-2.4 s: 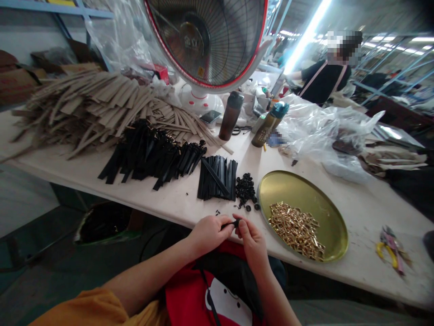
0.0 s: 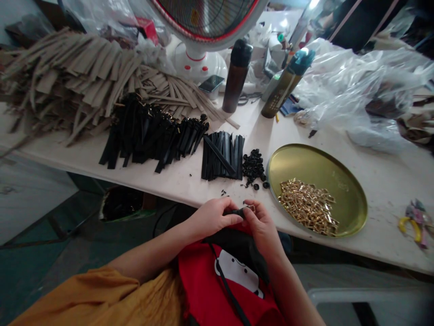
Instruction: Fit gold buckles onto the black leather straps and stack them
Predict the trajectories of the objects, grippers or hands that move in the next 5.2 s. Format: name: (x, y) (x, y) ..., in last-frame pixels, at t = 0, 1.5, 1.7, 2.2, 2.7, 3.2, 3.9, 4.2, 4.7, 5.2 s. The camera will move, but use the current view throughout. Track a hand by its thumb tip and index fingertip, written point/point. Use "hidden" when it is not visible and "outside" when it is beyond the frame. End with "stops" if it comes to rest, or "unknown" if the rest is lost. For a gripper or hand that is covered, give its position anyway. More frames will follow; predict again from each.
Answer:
black leather strap: (235, 213) (236, 214) (235, 214) (237, 228) (234, 229) (237, 228) (236, 229) (235, 231) (226, 218) (165, 177)
left hand: (241, 219)/(238, 215) (235, 221)/(239, 216) (236, 218)/(236, 214) (236, 232)/(238, 231) (235, 237)/(231, 245) (237, 229)/(229, 241) (233, 240)/(228, 245) (236, 240)/(230, 249) (226, 225)/(222, 230) (200, 166)/(203, 163)
right hand: (246, 209)/(248, 205) (243, 209)/(247, 209) (243, 211)/(247, 211) (241, 230)/(241, 231) (240, 230)/(236, 226) (242, 228)/(237, 222) (245, 227)/(239, 220) (239, 230)/(234, 223) (234, 219)/(230, 207) (244, 199)/(242, 193)

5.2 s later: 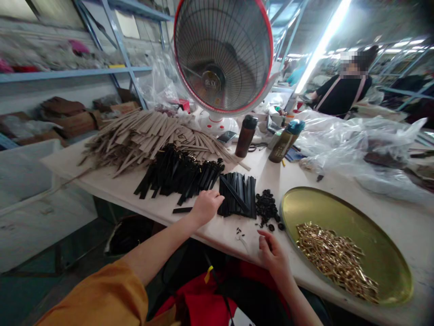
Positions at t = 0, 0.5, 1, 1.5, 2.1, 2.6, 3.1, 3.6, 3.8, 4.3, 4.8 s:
black leather strap: (235, 194) (244, 187) (268, 248) (243, 264) (242, 259) (236, 259) (235, 262) (229, 259) (229, 258) (236, 257) (252, 248)
left hand: (220, 202)/(222, 199) (241, 187)/(238, 188) (264, 256)/(260, 261) (256, 249)/(264, 249) (253, 245)/(262, 246) (248, 244)/(256, 244) (249, 245)/(255, 245) (243, 243)/(249, 242) (242, 241)/(249, 241) (247, 242)/(256, 246) (251, 253)/(254, 264)
right hand: (262, 238)/(259, 233) (268, 236)/(266, 229) (293, 242)/(280, 241) (275, 228)/(274, 225) (272, 234)/(275, 239) (284, 226)/(283, 225) (274, 219)/(276, 217) (275, 210)/(271, 205) (261, 200)/(262, 200) (265, 234)/(267, 233) (269, 242)/(271, 241)

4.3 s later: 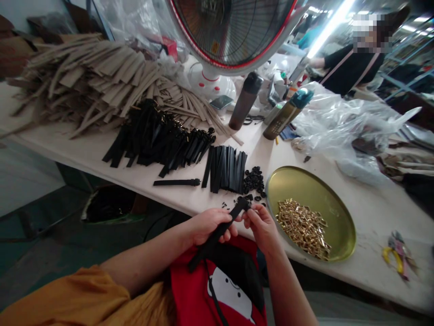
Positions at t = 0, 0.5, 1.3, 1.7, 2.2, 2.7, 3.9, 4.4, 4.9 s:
black leather strap: (218, 232) (236, 223) (241, 211) (245, 216) (250, 223) (238, 225) (246, 236) (245, 241) (244, 240)
gold buckle: hidden hidden hidden hidden hidden (251, 219) (238, 235) (236, 240) (237, 234)
left hand: (232, 218)/(240, 221) (234, 229)/(236, 237) (240, 214)/(233, 223) (244, 219)/(236, 227) (249, 227)/(246, 233) (235, 229)/(233, 236) (243, 242)/(237, 247) (239, 246)/(233, 254) (240, 243)/(234, 248)
right hand: (250, 211)/(252, 209) (254, 218)/(255, 217) (275, 217)/(273, 215) (291, 214)/(287, 217) (260, 227)/(260, 213) (255, 223)/(256, 217) (250, 237)/(246, 244) (242, 244)/(242, 244) (240, 242)/(244, 243)

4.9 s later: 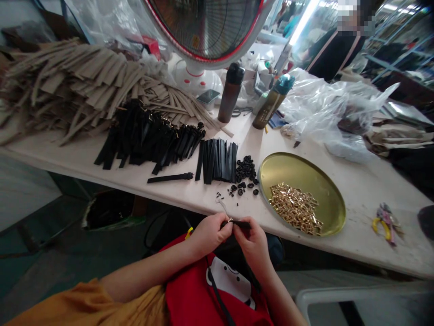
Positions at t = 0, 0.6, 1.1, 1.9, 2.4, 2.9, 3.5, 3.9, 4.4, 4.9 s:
black leather strap: (236, 224) (236, 208) (227, 207) (220, 207) (224, 191) (229, 203) (230, 217) (237, 220) (226, 211) (228, 215)
small black keeper loop: hidden hidden hidden (238, 186) (232, 190) (236, 201) (237, 215) hidden hidden hidden
left hand: (232, 226)/(228, 232) (235, 210)/(235, 213) (228, 211)/(226, 216) (221, 210)/(220, 215) (228, 194)/(228, 197) (229, 205)/(227, 212) (231, 222)/(236, 216) (229, 221)/(226, 215) (231, 217)/(231, 215) (231, 221)/(233, 219)
right hand: (233, 226)/(237, 227) (247, 202)/(244, 201) (253, 190)/(253, 192) (240, 188)/(240, 187) (233, 193)/(236, 193) (239, 201)/(238, 198) (240, 215)/(240, 213) (245, 213)/(236, 215) (240, 207)/(239, 213) (237, 211)/(239, 212)

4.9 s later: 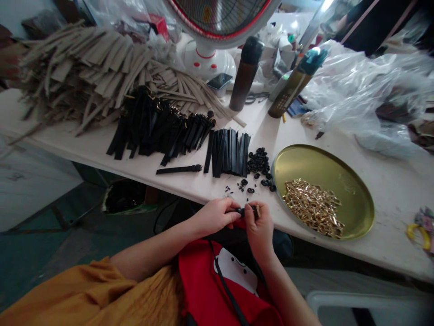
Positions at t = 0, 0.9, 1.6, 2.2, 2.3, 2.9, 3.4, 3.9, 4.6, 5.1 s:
black leather strap: (237, 211) (186, 159) (177, 160) stops
black leather strap: (208, 153) (208, 153) (214, 142) (220, 230) (219, 228) (239, 196) (240, 205) (244, 208) (241, 192) (240, 186)
small black keeper loop: hidden hidden hidden hidden hidden (256, 192) (249, 201) hidden hidden hidden
left hand: (241, 217)/(243, 215) (188, 161)/(190, 158) (209, 149)/(212, 146) (236, 220)/(242, 217) (234, 218)/(241, 213) (236, 201)/(240, 205) (235, 206)/(234, 213) (241, 208)/(241, 204) (240, 193)/(237, 204) (246, 193)/(243, 196)
right hand: (248, 207)/(249, 208) (239, 197)/(239, 189) (249, 194)/(246, 190) (260, 199)/(257, 194) (262, 195)/(261, 191) (260, 191)/(257, 185) (251, 202)/(253, 199) (240, 211)/(237, 207) (288, 182)/(289, 186) (265, 191)/(265, 193)

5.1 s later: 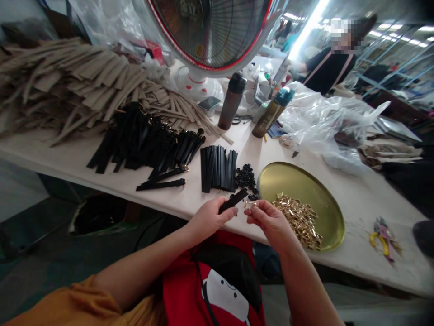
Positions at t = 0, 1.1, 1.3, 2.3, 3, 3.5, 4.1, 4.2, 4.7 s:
black leather strap: (230, 203) (235, 221) (234, 220) (227, 223) (226, 214) (232, 211) (227, 223) stops
gold buckle: (249, 206) (229, 221) (230, 223) hidden hidden hidden hidden hidden hidden
small black keeper loop: hidden hidden hidden hidden (255, 188) (247, 204) (237, 221) stops
left hand: (236, 210)/(233, 212) (229, 227)/(228, 231) (231, 226)/(227, 233) (232, 231)/(227, 236) (229, 217)/(224, 224) (234, 215)/(233, 220) (227, 228)/(227, 232) stops
right hand: (253, 207)/(253, 210) (234, 227)/(234, 227) (237, 222)/(236, 229) (294, 212)/(287, 210) (256, 189)/(256, 192) (250, 203)/(249, 198) (241, 220)/(242, 221) (240, 219)/(241, 221) (237, 221)/(238, 222)

